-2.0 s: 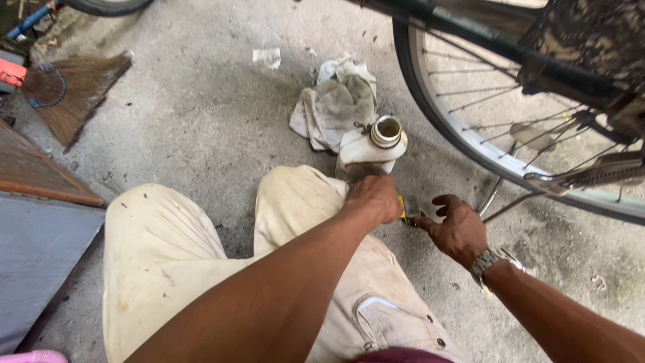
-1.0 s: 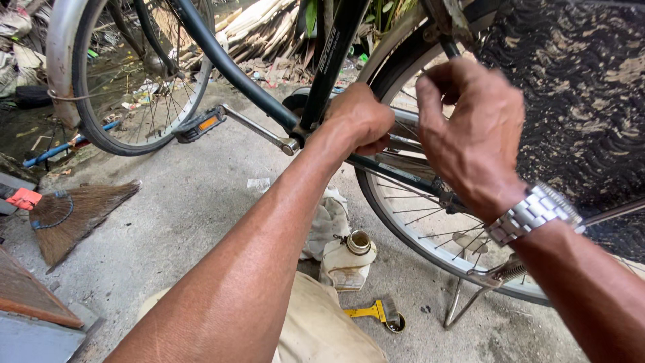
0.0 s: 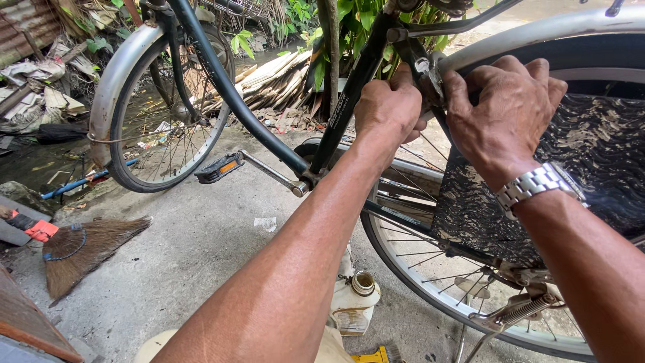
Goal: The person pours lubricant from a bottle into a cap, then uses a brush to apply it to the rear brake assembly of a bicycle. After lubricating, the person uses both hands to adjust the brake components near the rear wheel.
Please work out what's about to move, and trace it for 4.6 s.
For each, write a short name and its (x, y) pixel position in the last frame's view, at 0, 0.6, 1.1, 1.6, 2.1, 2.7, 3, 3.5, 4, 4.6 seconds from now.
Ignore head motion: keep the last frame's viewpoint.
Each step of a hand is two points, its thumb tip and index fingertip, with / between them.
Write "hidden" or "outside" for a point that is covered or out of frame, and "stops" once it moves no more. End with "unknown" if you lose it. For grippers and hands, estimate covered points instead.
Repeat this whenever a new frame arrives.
left hand: (404, 66)/(411, 102) (400, 86)/(407, 114) (384, 69)/(404, 102) (389, 65)/(406, 88) (401, 47)/(412, 72) (426, 57)/(420, 60) (425, 52)/(424, 51) (432, 57)/(431, 104) (433, 109)/(445, 152) (457, 151)/(452, 149)
right hand: (444, 81)/(462, 90) (471, 77)/(477, 71) (476, 98)/(474, 96) (459, 67)/(481, 114) (479, 91)/(476, 96) (475, 91)/(481, 104) (474, 93)/(484, 110) (473, 87)/(480, 102) (480, 94)/(491, 112) (464, 78)/(493, 73)

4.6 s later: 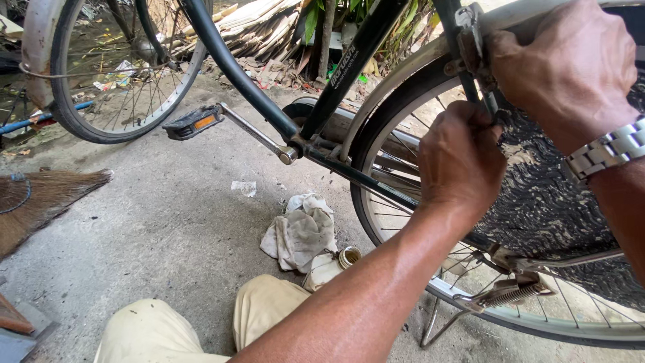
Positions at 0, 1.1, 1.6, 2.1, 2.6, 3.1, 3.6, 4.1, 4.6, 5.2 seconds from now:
black patterned wheel guard sheet: (559, 207) (559, 197) (552, 211) (553, 216) (548, 227) outside outside outside outside outside
small silver key: (465, 17) (465, 17) (465, 17) (465, 17) (465, 17) (465, 17) (465, 17) (465, 17) (465, 17) (488, 13)
left hand: (492, 128)/(485, 125) (511, 114)/(488, 136) (504, 170)/(505, 158) (499, 162)/(490, 159) (504, 170)/(497, 153) (500, 162)/(492, 154) (504, 156)/(492, 148) (490, 149)/(479, 140) (446, 36)/(445, 49) (480, 18)/(467, 57)
right hand: (509, 41)/(541, 38) (509, 115)/(517, 118) (520, 101)/(524, 105) (502, 45)/(492, 111) (515, 47)/(507, 94) (522, 28)/(515, 96) (519, 22)/(504, 99) (522, 18)/(511, 99) (511, 24)/(560, 96) (515, 25)/(514, 104)

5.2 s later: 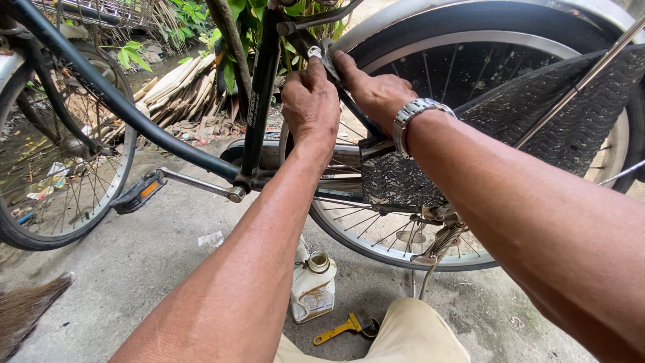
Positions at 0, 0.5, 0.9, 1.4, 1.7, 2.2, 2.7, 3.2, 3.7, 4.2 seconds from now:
left hand: (314, 55)/(322, 82) (313, 51)/(320, 73) (318, 50)/(319, 72) (317, 50)/(319, 72) (316, 52)/(319, 76) (316, 51)/(319, 78) (322, 51)/(313, 67) (319, 49)/(314, 65) (319, 50)/(319, 65) (321, 50)/(313, 70)
right hand: (339, 53)/(377, 102) (344, 55)/(364, 94) (338, 56)/(355, 81) (352, 62)/(352, 98) (352, 65)/(349, 96) (354, 71)/(349, 103) (355, 69)/(350, 101) (351, 67)/(354, 99) (355, 68)/(355, 101) (356, 71)/(354, 103)

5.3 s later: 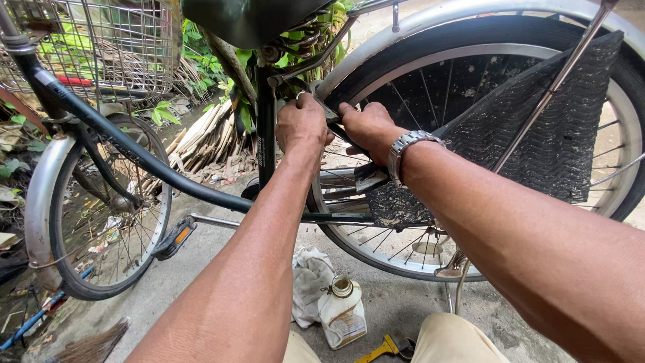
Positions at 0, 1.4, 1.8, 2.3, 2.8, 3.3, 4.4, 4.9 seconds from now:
left hand: (301, 93)/(316, 111) (301, 95)/(314, 119) (293, 86)/(297, 99) (293, 92)/(296, 97) (296, 93)/(295, 97) (290, 83)/(298, 98) (297, 94)/(295, 100) (298, 88)/(303, 96)

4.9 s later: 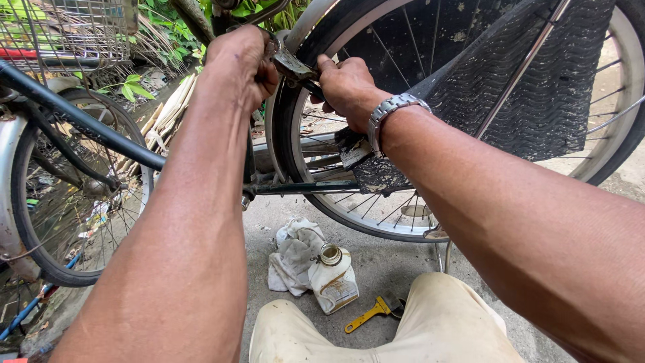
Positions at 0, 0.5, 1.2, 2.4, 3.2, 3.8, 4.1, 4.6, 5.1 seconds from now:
left hand: (259, 40)/(266, 50) (261, 32)/(262, 51) (265, 58)/(271, 40) (261, 44)/(269, 33) (261, 50)/(261, 67) (262, 46)/(261, 69) (271, 49)/(269, 67) (275, 38)/(263, 59) (268, 42)/(271, 64)

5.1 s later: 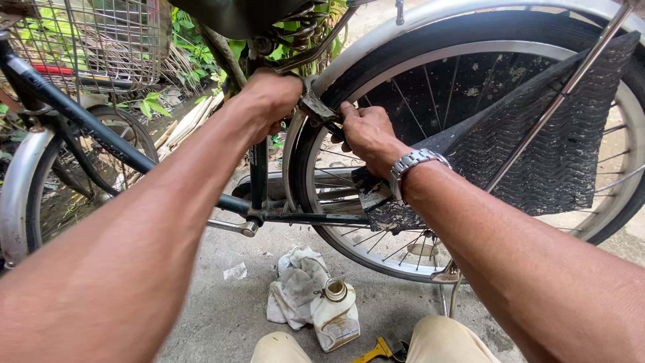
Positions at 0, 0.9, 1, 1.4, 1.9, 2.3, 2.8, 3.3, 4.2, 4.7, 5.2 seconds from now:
left hand: (298, 84)/(299, 103) (290, 92)/(295, 96) (294, 86)/(296, 91) (296, 85)/(296, 96) (291, 88)/(289, 90) (289, 89)/(291, 87) (291, 90)/(297, 87) (293, 89)/(286, 103) (289, 90)/(287, 106) (284, 90)/(289, 92) (291, 90)/(293, 88)

